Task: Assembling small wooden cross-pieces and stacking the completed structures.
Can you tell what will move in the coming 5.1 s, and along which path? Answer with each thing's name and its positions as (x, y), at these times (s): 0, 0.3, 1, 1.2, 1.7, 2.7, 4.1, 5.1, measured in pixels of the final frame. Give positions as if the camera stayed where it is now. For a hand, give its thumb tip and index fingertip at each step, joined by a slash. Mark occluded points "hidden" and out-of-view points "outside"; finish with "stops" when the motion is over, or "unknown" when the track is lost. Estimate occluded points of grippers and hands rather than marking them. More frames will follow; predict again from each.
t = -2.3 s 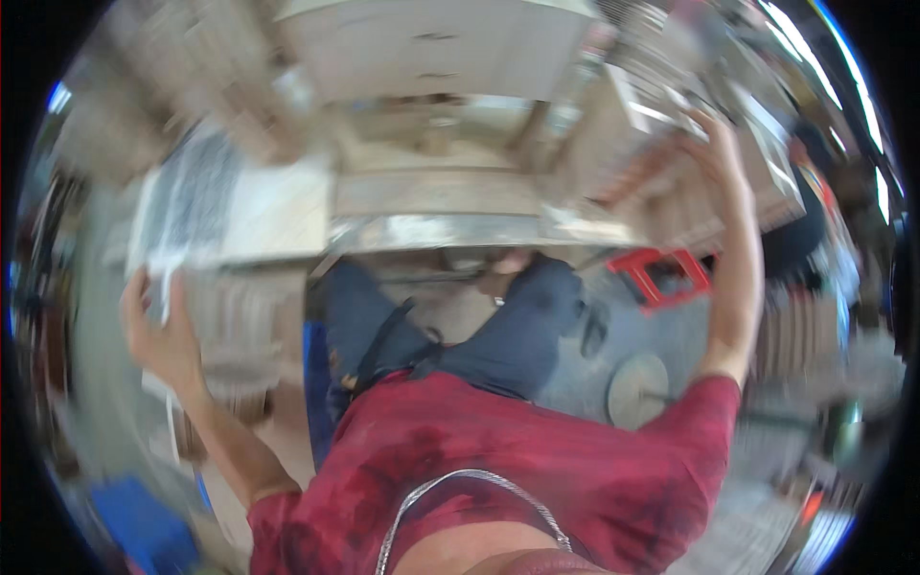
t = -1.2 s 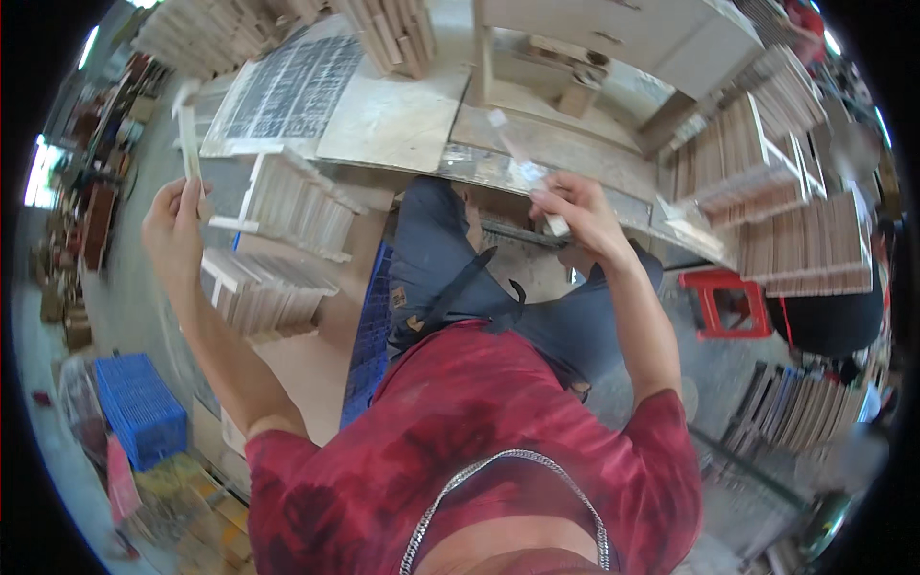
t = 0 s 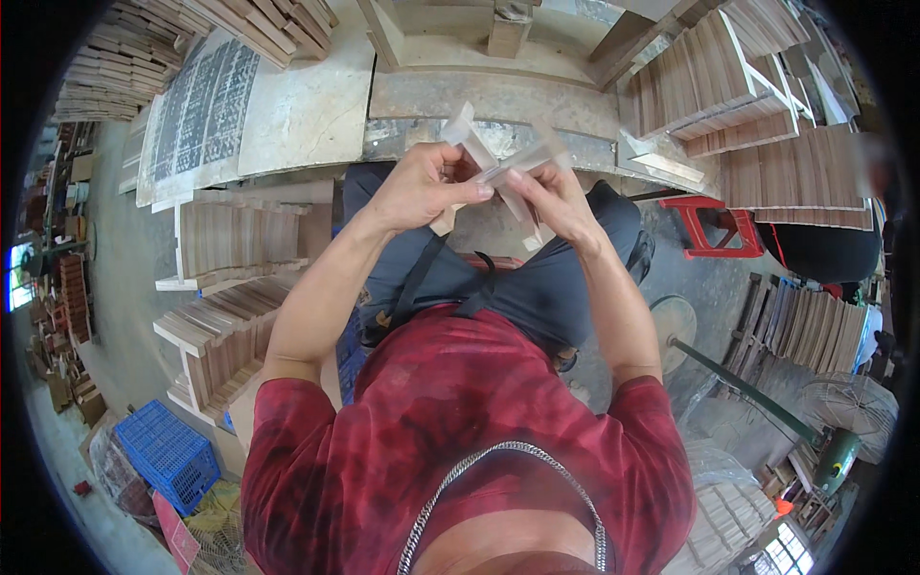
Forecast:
H-shaped wooden piece: (496, 172) (488, 178) (465, 145) (465, 146) (453, 145) (290, 129) (286, 102) (299, 103)
H-shaped wooden piece: (496, 175) (488, 185) (441, 142) (439, 138) (461, 163) (321, 134) (297, 108) (304, 108)
left hand: (485, 190)/(489, 172) (482, 196)/(486, 178) (472, 169)/(477, 154) (472, 170)/(476, 149) (457, 175)/(450, 155) (330, 135)/(324, 125) (291, 159)/(276, 142) (306, 131)/(290, 139)
right hand: (499, 176)/(497, 180) (488, 170)/(495, 194) (497, 176)/(481, 148) (502, 171)/(480, 141) (553, 131)/(548, 148) (407, 102)/(394, 107) (338, 104)/(342, 92) (336, 117)/(344, 101)

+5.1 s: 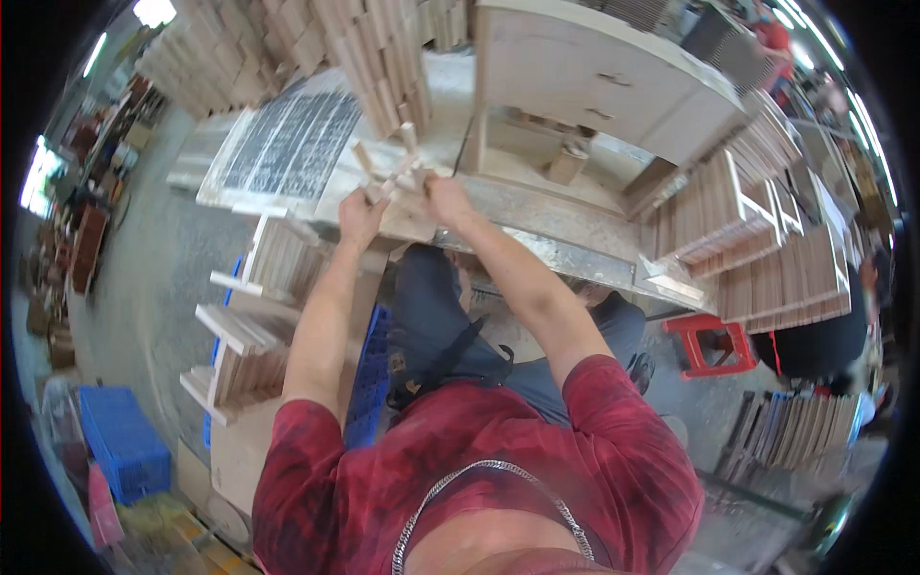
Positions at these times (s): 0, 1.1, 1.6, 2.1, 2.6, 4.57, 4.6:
H-shaped wooden piece: hidden (248, 270) (340, 221) (535, 271) (522, 262) (386, 160) (387, 165)
H-shaped wooden piece: hidden (780, 213) (512, 246) (530, 266) (528, 272) (394, 168) (395, 171)
left hand: (386, 202)/(369, 203) (264, 268)/(239, 265) (328, 267)/(327, 251) (503, 287)/(502, 284) (491, 270)/(495, 259) (390, 212)/(370, 193) (391, 214)/(371, 194)
right hand: (417, 199)/(426, 187) (776, 238)/(782, 224) (518, 267)/(516, 264) (530, 290)/(530, 283) (515, 286)/(518, 281) (434, 167)/(429, 154) (436, 174)/(430, 160)

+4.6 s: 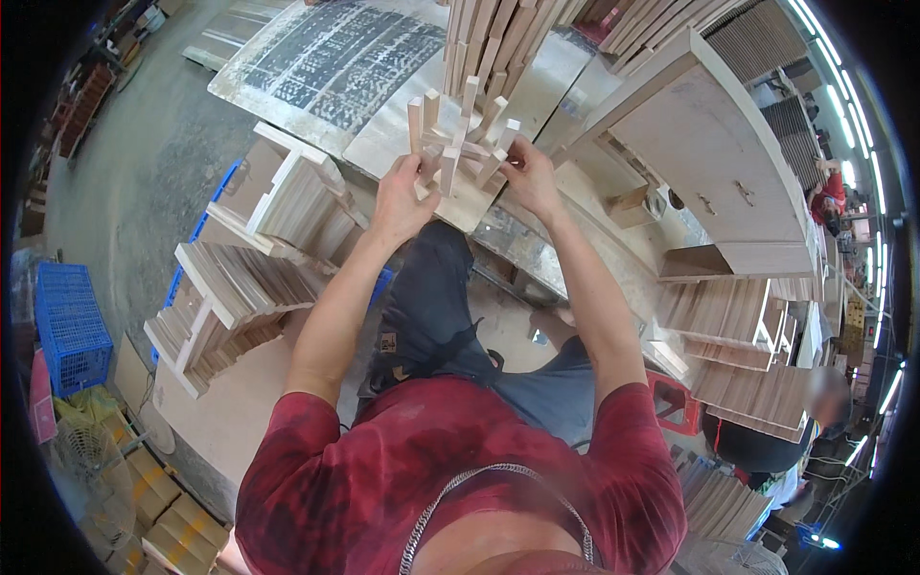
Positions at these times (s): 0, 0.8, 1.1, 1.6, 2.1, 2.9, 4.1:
stack of H-shaped wooden pieces: (755, 398) (755, 398) (755, 398) (752, 393) (751, 414) (803, 395) (849, 370)
left hand: (439, 188)/(424, 157) (441, 215)/(427, 193) (628, 340)/(631, 327) (733, 369)/(714, 372) (741, 385)/(720, 395) (832, 366)/(809, 382) (822, 315)/(785, 299)
right hand: (502, 162)/(501, 144) (569, 302)/(592, 279) (689, 430)/(682, 423) (739, 415)/(728, 393) (737, 432)/(722, 411) (826, 409)/(817, 385) (824, 377)/(807, 354)

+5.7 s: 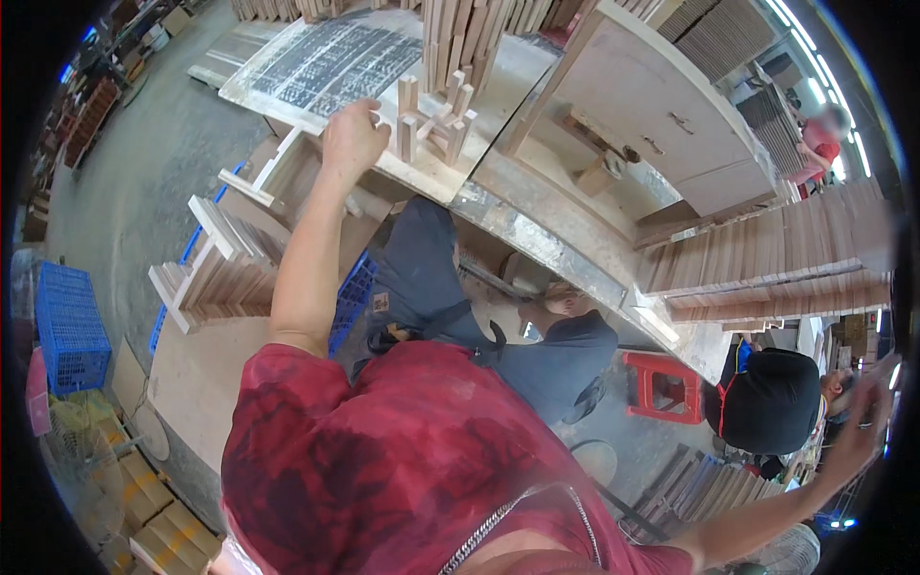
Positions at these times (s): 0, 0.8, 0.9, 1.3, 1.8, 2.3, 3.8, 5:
H-shaped wooden piece: (342, 144) (324, 117) (500, 232) (561, 267) (553, 254) (562, 265) (433, 90) (433, 102)
H-shaped wooden piece: hidden (537, 220) (530, 228) (558, 257) (551, 250) (552, 259) (439, 96) (439, 103)
left hand: (390, 123)/(384, 111) (322, 164)/(323, 155) (448, 249)/(451, 234) (538, 275)/(533, 271) (538, 263)/(536, 261) (543, 275)/(548, 262) (414, 148)/(399, 128) (195, 271)/(181, 261)

